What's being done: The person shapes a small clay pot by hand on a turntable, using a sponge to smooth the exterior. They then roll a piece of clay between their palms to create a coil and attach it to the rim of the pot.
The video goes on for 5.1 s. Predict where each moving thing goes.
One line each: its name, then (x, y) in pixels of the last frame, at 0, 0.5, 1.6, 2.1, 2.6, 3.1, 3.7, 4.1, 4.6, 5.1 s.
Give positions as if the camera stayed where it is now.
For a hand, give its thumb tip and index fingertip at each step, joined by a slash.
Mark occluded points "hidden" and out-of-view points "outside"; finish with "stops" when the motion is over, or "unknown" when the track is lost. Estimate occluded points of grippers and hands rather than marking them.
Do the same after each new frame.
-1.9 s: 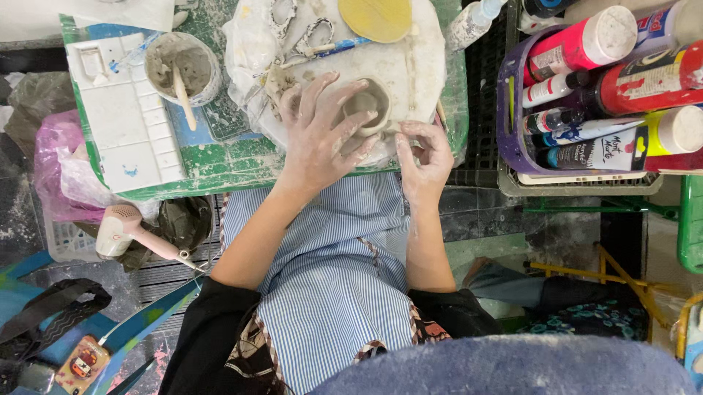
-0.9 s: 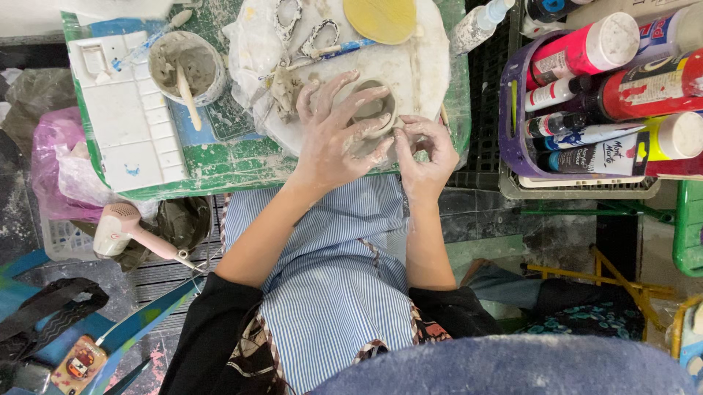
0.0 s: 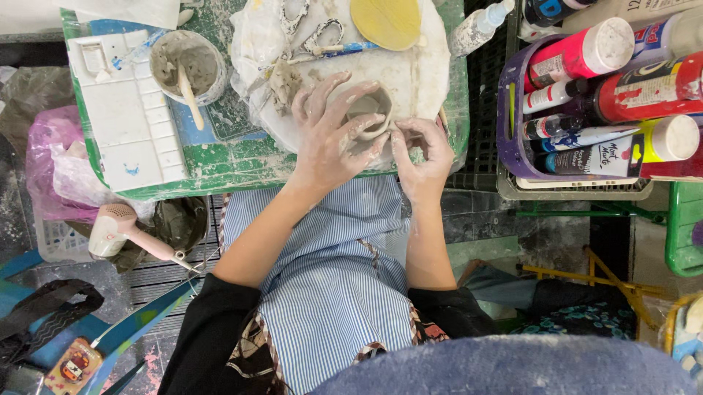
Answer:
small gray clay pot with handle: (366, 111) (358, 113) (352, 114) (349, 115) (348, 115) (353, 115) (356, 115) (358, 114) (353, 115) (351, 116)
clear spray bottle with pale blue cap: (477, 30) (477, 30) (477, 30) (477, 30) (477, 30) (477, 30) (477, 30) (477, 30) (435, 140) (404, 162)
left hand: (382, 139)/(378, 123) (372, 142)/(369, 130) (365, 151)/(359, 123) (361, 146)/(359, 131) (356, 158)/(354, 131) (356, 162)/(361, 133) (365, 159)/(366, 131) (368, 152)/(368, 125) (363, 153)/(363, 129) (362, 154)/(359, 130)
right hand: (395, 134)/(401, 123) (386, 142)/(392, 127) (389, 134)/(386, 117) (379, 133)/(379, 119) (390, 146)/(400, 131) (382, 154)/(389, 144) (382, 153)/(390, 137) (472, 48)/(544, 10) (427, 144)/(437, 105) (398, 158)/(383, 130)

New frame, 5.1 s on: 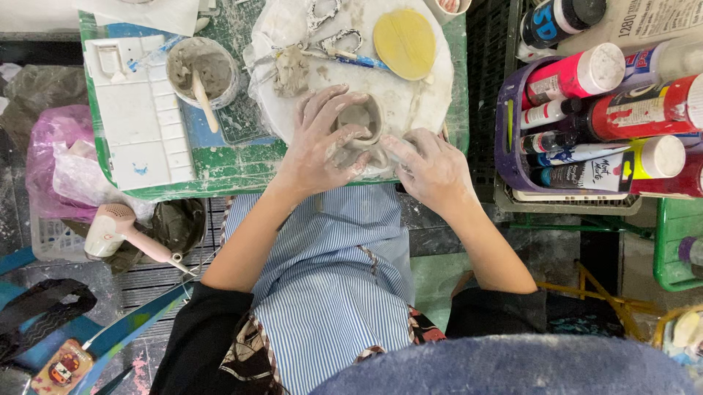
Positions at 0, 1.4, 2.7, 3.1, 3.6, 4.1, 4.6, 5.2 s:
clear spray bottle with pale blue cap: (406, 165) (450, 113) stops
right hand: (399, 163)/(385, 136) (392, 159)/(404, 148) (402, 149)/(400, 135) (389, 141)/(381, 125) (375, 157)/(386, 142) (376, 147)/(385, 139) (372, 151)/(378, 145) (372, 150)/(381, 145)

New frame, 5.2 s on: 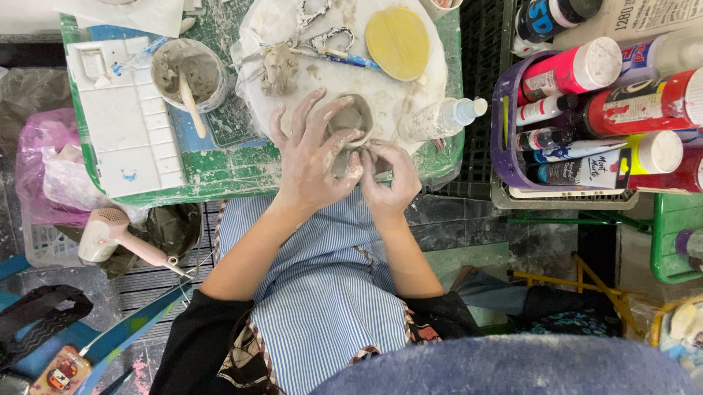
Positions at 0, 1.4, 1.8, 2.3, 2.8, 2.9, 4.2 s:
left hand: (355, 165)/(354, 138) (361, 168)/(364, 138) (356, 165)/(362, 139) (361, 171)/(363, 136) (360, 169)/(353, 112) (360, 169)/(354, 111) (361, 167)/(360, 115)
right hand: (366, 150)/(376, 145) (379, 152)/(384, 146) (378, 151)/(385, 142) (372, 162)/(392, 142) stops

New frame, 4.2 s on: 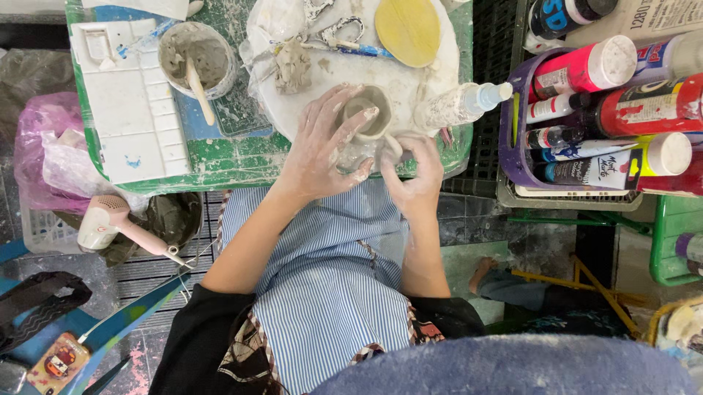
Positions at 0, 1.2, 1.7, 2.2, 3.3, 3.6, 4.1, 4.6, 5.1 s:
left hand: (370, 162)/(371, 109) (379, 162)/(396, 149) (349, 178)/(353, 162) (299, 81)/(282, 39) (356, 152)/(356, 99) (363, 159)/(364, 98) (367, 163)/(369, 102) stops
right hand: (385, 157)/(397, 141) (402, 179)/(405, 167) (373, 181)/(383, 170) (378, 159)/(389, 147) (388, 148)/(396, 133) (395, 144)/(403, 129) (393, 140)/(410, 121) (392, 143)/(406, 124) (437, 135)/(459, 132)

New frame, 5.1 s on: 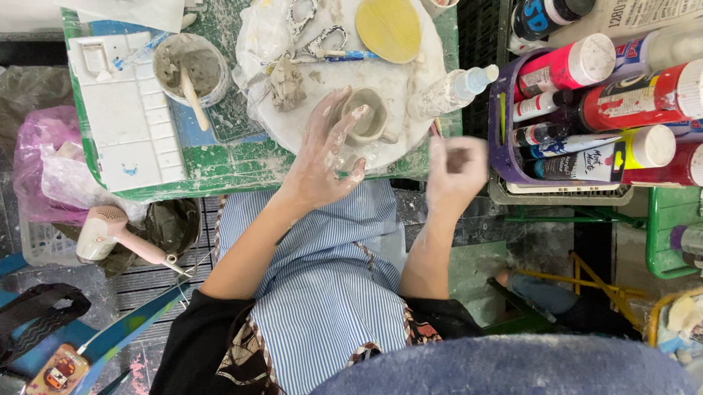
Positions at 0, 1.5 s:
clear spray bottle with pale blue cap: (451, 92) (423, 171)
right hand: (429, 136)/(451, 133) (405, 166)/(450, 145)

